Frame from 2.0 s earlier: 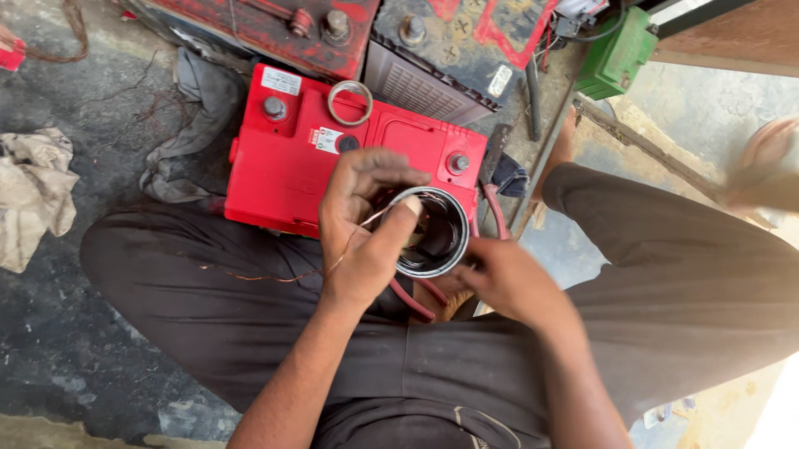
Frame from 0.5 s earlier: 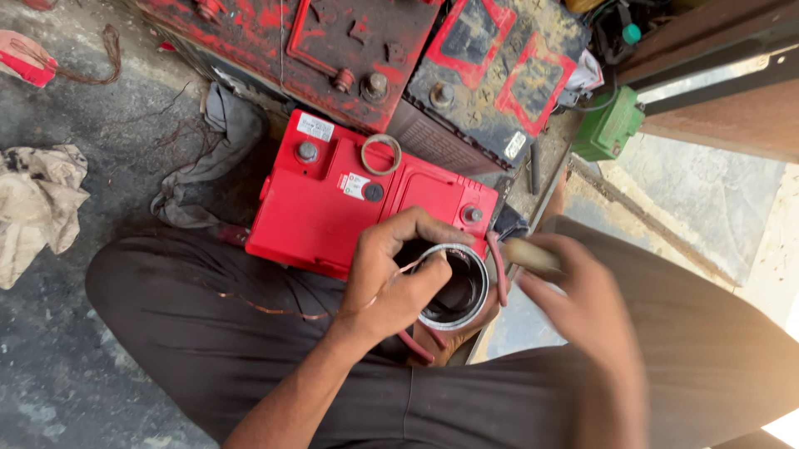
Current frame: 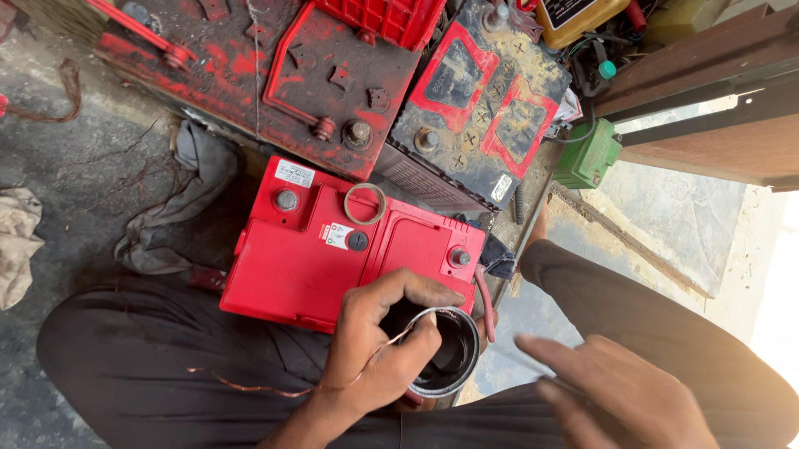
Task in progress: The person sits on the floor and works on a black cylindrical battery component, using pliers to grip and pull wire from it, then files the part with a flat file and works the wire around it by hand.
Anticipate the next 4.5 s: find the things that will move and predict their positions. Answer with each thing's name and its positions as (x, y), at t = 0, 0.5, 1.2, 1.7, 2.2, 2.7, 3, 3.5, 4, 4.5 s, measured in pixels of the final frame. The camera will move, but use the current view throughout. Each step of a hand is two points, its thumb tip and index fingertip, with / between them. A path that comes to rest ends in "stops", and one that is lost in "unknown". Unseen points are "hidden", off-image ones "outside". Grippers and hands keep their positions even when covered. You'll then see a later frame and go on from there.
black cylindrical housing: (437, 350) (440, 351) (440, 351) (439, 352) (438, 353) (438, 354) (439, 353) (427, 346) (417, 340) (426, 336)
thin copper wire: (306, 392) (299, 394) (297, 400) (297, 403) (295, 403) (295, 406) (296, 404) (370, 346) (359, 338) (304, 384)
screwdriver with yellowish handle: (527, 362) (479, 331) (474, 332) (479, 330) (470, 325) (472, 326) (467, 323) (454, 318) (450, 312) (477, 319)
left hand: (434, 318)/(445, 306) (430, 326)/(452, 296) (427, 323)/(454, 298) (427, 324)/(453, 299) (431, 324)/(455, 299) (429, 328)/(453, 302) (432, 326)/(454, 301) (416, 318)/(442, 295) (404, 311)/(430, 295) (416, 304)/(439, 288)
right hand: (548, 385)/(529, 334) (522, 366)/(495, 336) (496, 355)/(500, 331) (507, 360)/(503, 334) (496, 354)/(489, 326) (487, 351)/(487, 322) (489, 345)/(482, 319) (483, 355)/(472, 318) (472, 353)/(470, 320) (509, 358)/(505, 327)

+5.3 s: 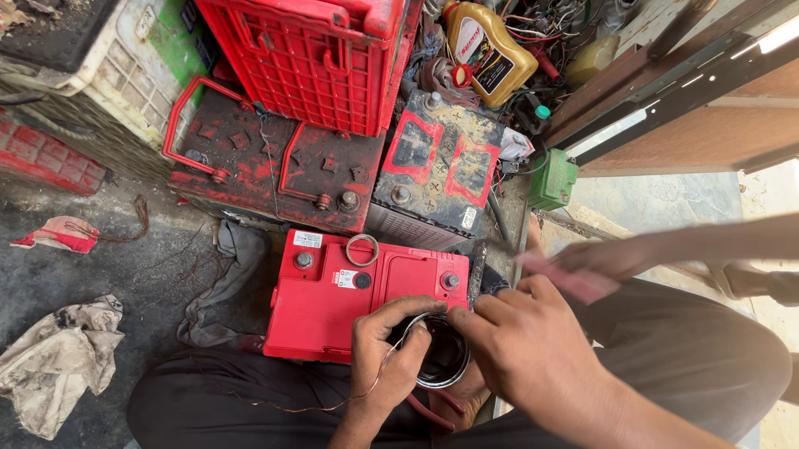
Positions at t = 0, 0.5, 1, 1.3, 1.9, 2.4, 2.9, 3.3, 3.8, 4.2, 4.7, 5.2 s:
black cylindrical housing: (433, 350) (434, 350) (433, 346) (435, 347) (432, 349) (443, 401) (408, 373) (377, 370) (387, 319) (378, 317) (394, 302) (381, 294)
thin copper wire: (327, 408) (325, 407) (329, 406) (327, 405) (331, 404) (453, 332) (445, 305) (439, 289) (438, 248) (445, 247) (453, 246) (454, 232)
screwdriver with yellowish handle: (443, 316) (440, 314) (449, 315) (468, 325) (483, 331) hidden hidden hidden hidden hidden hidden hidden
left hand: (423, 325)/(438, 304) (421, 326)/(438, 307) (421, 322)/(436, 301) (426, 326)/(435, 303) (457, 389)/(396, 311) outside/(451, 335) (408, 446)/(449, 336) (393, 404)/(376, 337) (377, 368)/(416, 308) (401, 344)/(366, 297) (407, 333)/(395, 274) (392, 321)/(373, 259)
right hand: (473, 344)/(457, 315) (486, 340)/(452, 318) (498, 344)/(463, 311) (508, 352)/(486, 321) (489, 340)/(485, 323) (502, 372)/(473, 317) (446, 337)/(429, 310) (414, 350)/(401, 337) (421, 328)/(428, 319) (431, 342)/(427, 322) (436, 320)/(443, 309) (416, 310)/(426, 313)

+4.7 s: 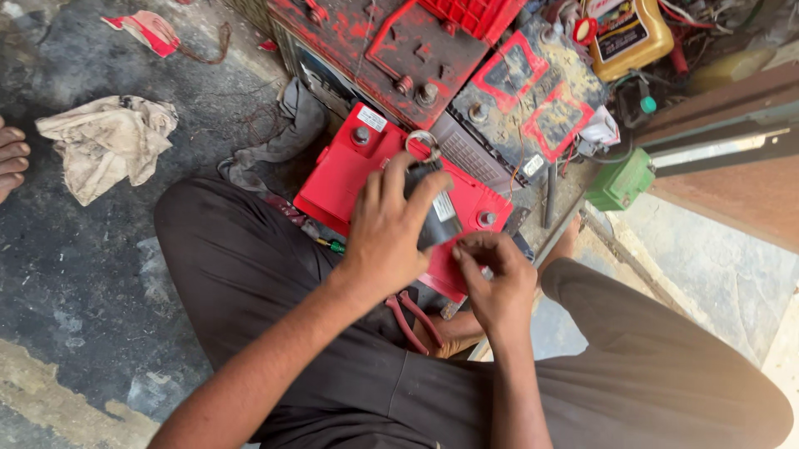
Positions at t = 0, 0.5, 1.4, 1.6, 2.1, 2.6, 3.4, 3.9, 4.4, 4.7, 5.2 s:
black cylindrical housing: (429, 210) (425, 196) (433, 197) (432, 195) (433, 195) (435, 196) (402, 177) (417, 215) (418, 213) (413, 219) (419, 218)
thin copper wire: (506, 187) (518, 165) (737, 129) (559, 280) (316, 204) (368, 191) (588, 243) (543, 259) (528, 295) (527, 289) (536, 273)
pink-handled pliers: (406, 312) (406, 312) (406, 312) (406, 312) (406, 312) (406, 312) (406, 312) (415, 308) (423, 325) (508, 342) (480, 280)
left hand: (428, 246)/(445, 179) (419, 228)/(431, 155) (422, 232)/(443, 162) (424, 224)/(437, 154) (422, 225)/(443, 157) (431, 227)/(441, 159) (459, 218)/(457, 206) (455, 217)/(461, 215) (468, 213)/(465, 208) (446, 217)/(450, 204) (459, 212)/(456, 208)
right hand: (457, 250)/(468, 242) (446, 227)/(456, 231) (457, 230)/(458, 222) (456, 232)/(462, 221) (440, 237)/(449, 214) (447, 229)/(456, 217) (457, 229)/(468, 226) (405, 340)/(415, 315) (408, 333)/(421, 327) (485, 401)/(468, 356) (442, 342)/(446, 286)

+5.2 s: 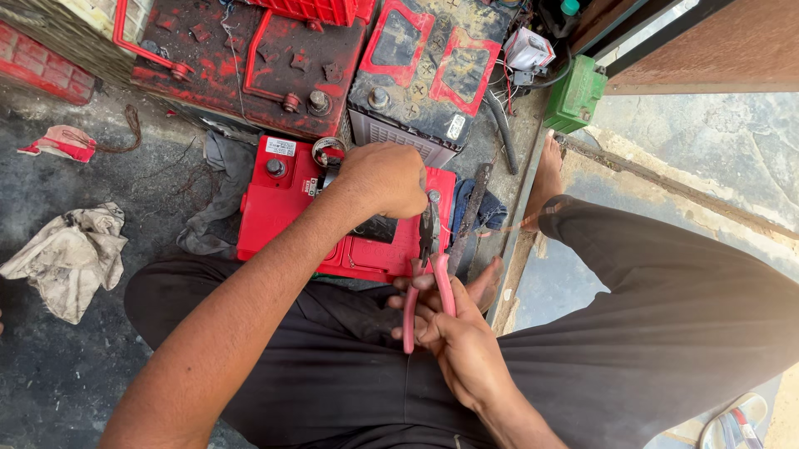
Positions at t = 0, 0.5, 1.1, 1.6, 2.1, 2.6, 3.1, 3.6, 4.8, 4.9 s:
black cylindrical housing: (368, 221) (367, 223) (370, 225) (371, 225) (367, 223) (357, 210) (364, 276) (385, 283) (399, 236) (399, 234)
thin copper wire: (506, 229) (512, 241) (534, 233) (535, 232) hidden hidden hidden hidden hidden hidden
pink-handled pliers: (428, 268) (434, 260) (432, 257) (435, 256) (510, 262) (459, 344) (391, 365) (389, 371) stops
left hand: (408, 199)/(405, 195) (408, 205)/(418, 203) (408, 203)/(405, 198) (410, 204)/(409, 199) (421, 195)/(429, 181) (391, 240)/(353, 171) (342, 280)/(331, 232) (379, 322)/(350, 265) (397, 293)/(387, 203) (397, 291)/(387, 199)
right hand: (427, 335)/(415, 278) (424, 312)/(418, 270) (421, 316)/(418, 269) (427, 318)/(430, 271) (496, 327)/(493, 276) (493, 381)/(468, 354) (407, 379)/(413, 343) (402, 336)/(414, 283) (422, 290)/(428, 277) (423, 285)/(426, 276)

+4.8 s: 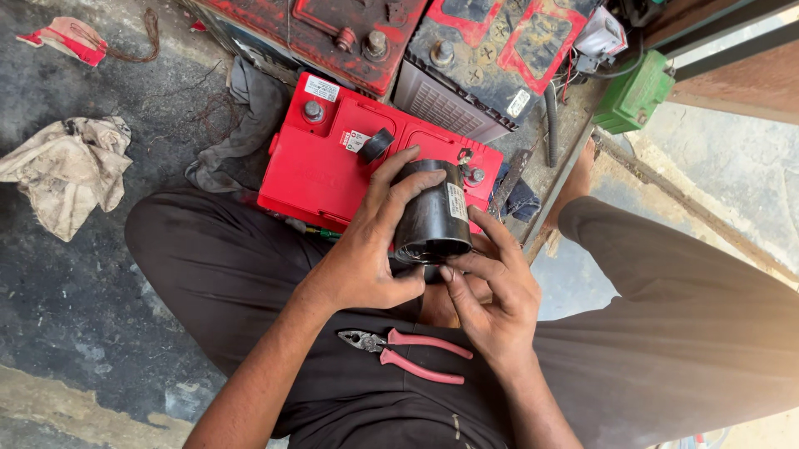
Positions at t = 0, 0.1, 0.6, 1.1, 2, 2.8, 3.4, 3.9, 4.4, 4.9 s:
black cylindrical housing: (431, 211) (432, 209) (439, 205) (451, 210) (440, 184) (436, 189) (429, 195) (424, 191) (425, 190) (418, 194)
left hand: (423, 272)/(437, 173) (423, 269)/(437, 170) (443, 252)/(430, 157) (464, 253)/(448, 160) (451, 244)/(457, 236) (426, 238)/(440, 217) (421, 223)/(432, 210) (418, 220)/(441, 208) (421, 224)/(437, 213) (408, 234)/(411, 217)
right hand: (448, 272)/(458, 260) (451, 267)/(456, 259) (466, 245)/(460, 223) (471, 258)/(477, 239) (470, 226)/(477, 214) (472, 226)/(457, 207) (457, 222)/(460, 210) (457, 217)/(456, 204) (455, 220)/(457, 205) (451, 221)/(448, 200)

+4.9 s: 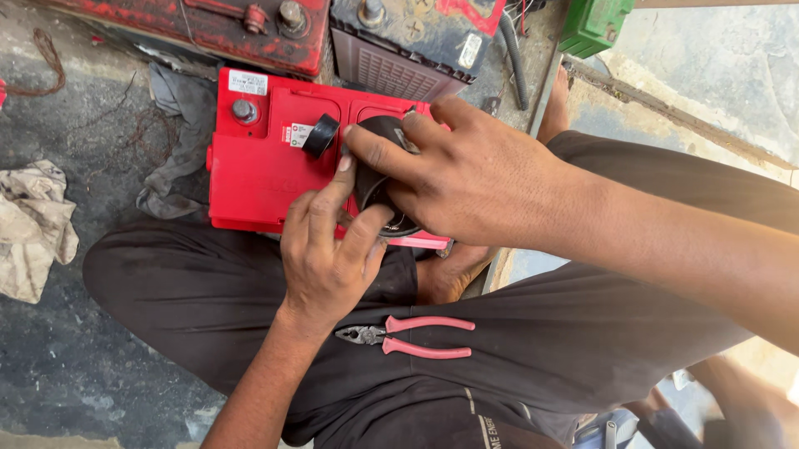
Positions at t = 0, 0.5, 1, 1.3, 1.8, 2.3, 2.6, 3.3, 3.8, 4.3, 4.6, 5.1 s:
black cylindrical housing: (385, 175) (380, 180) (390, 172) (407, 166) (411, 157) (384, 142) (371, 127) (379, 142) (381, 137) (384, 132) stops
flat metal file: (481, 121) (481, 121) (481, 121) (481, 121) (481, 121) (481, 121) (475, 148) (521, 262) (418, 134) (411, 156) (359, 114) (431, 182)
left hand: (382, 221)/(379, 204) (387, 213)/(399, 198) (390, 217)/(395, 205) (418, 212)/(422, 188) (436, 211)/(433, 186) (416, 191)/(393, 166) (413, 177)/(383, 153) (410, 192)/(399, 161) (399, 194)/(415, 161) (392, 192)/(405, 159) (400, 189)/(403, 162) (400, 188)/(408, 164)
right hand: (422, 200)/(413, 178) (407, 201)/(395, 188) (448, 235)/(444, 193) (466, 201)/(468, 176) (486, 161)/(492, 157) (480, 212)/(490, 210) (448, 176)/(486, 148) (534, 274)/(524, 232) (468, 224)/(485, 165) (488, 226)/(485, 175) (448, 209)/(454, 150) (496, 249)/(500, 198)

